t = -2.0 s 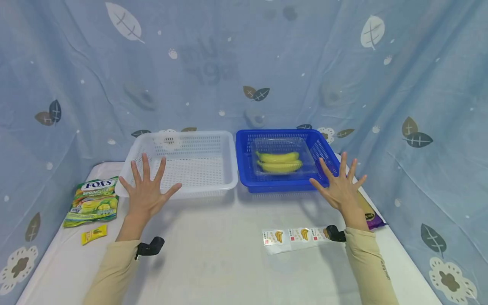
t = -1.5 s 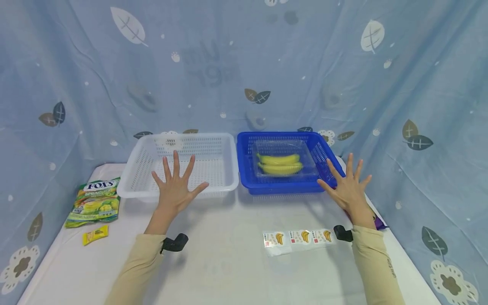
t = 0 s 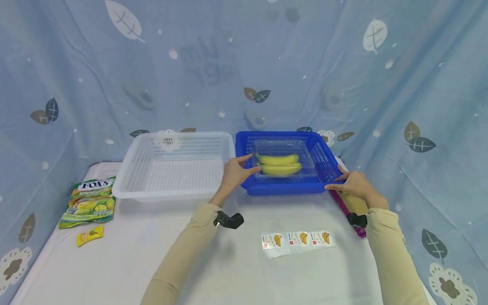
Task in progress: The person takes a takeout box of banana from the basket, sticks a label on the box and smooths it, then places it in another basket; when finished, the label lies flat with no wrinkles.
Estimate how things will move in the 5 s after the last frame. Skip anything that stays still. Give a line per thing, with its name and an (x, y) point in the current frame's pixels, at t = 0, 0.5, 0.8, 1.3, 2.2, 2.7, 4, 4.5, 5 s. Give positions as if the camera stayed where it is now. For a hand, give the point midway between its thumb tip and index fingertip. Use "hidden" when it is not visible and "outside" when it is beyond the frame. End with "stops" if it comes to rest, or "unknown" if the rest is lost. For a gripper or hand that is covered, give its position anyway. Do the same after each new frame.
left hand: (257, 161) (259, 154) (260, 150) (263, 152) (267, 156) (270, 156) (272, 161) (269, 162) (263, 158)

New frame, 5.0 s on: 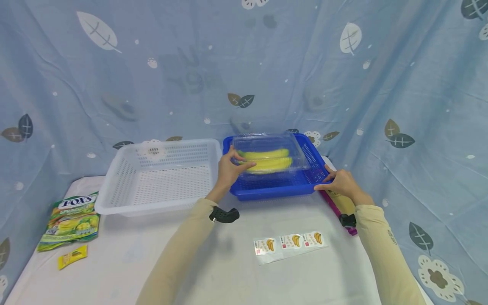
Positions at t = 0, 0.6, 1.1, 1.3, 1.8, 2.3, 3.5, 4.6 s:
clear plastic box of bananas: (268, 157) (259, 157) (252, 162) (247, 167) (235, 181) (226, 201) (193, 255) (181, 250)
left hand: (250, 163) (239, 163) (227, 171) (221, 177) (204, 194) (191, 226) (158, 290) (141, 288)

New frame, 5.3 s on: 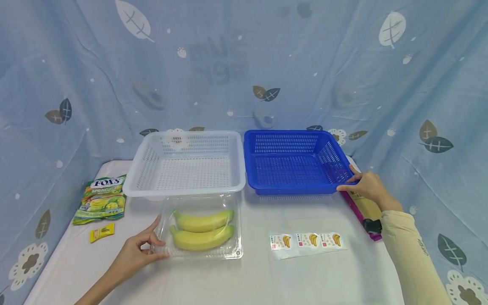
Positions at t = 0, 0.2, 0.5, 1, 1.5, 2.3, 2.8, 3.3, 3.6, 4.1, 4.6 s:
left hand: (164, 254) (165, 252) (166, 251) (167, 251) (184, 238) (281, 244) stops
right hand: (345, 187) (345, 187) (345, 188) (343, 185) (345, 184) (317, 227) (302, 240) (295, 240) (291, 241) (289, 245) (290, 249)

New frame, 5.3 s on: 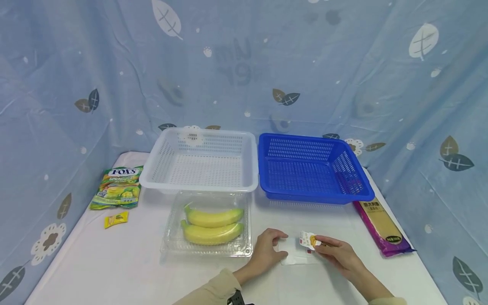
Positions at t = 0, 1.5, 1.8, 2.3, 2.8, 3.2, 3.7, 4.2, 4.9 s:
white banana sticker label: (309, 241) (287, 220) (276, 217) (257, 214) (235, 212) (219, 216) (212, 215) stops
left hand: (289, 248) (175, 232) (178, 238) stops
right hand: (315, 245) (298, 222) (287, 219) (269, 215) (248, 213) (231, 216) (224, 213) (220, 212) (215, 212)

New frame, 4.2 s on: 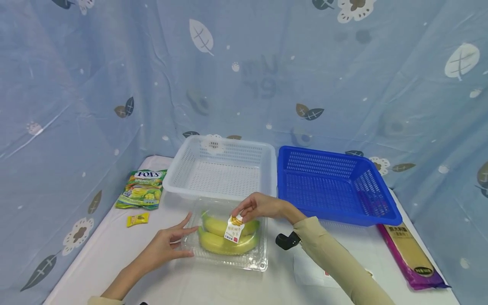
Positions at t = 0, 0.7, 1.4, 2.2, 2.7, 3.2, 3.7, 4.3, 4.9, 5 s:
right hand: (237, 221) (232, 220) (232, 222) (228, 218) (228, 217) (229, 215) (227, 224) (228, 243) (245, 251) (245, 254)

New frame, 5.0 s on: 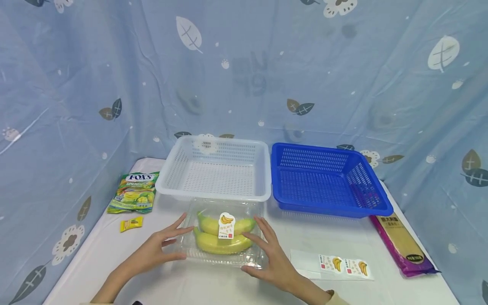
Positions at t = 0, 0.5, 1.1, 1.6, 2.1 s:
white banana sticker label: (226, 225) (226, 225) (229, 230) (235, 233) (239, 226)
left hand: (190, 243) (171, 189) (170, 194) stops
right hand: (242, 252) (241, 245) (246, 261) (256, 267) (263, 259)

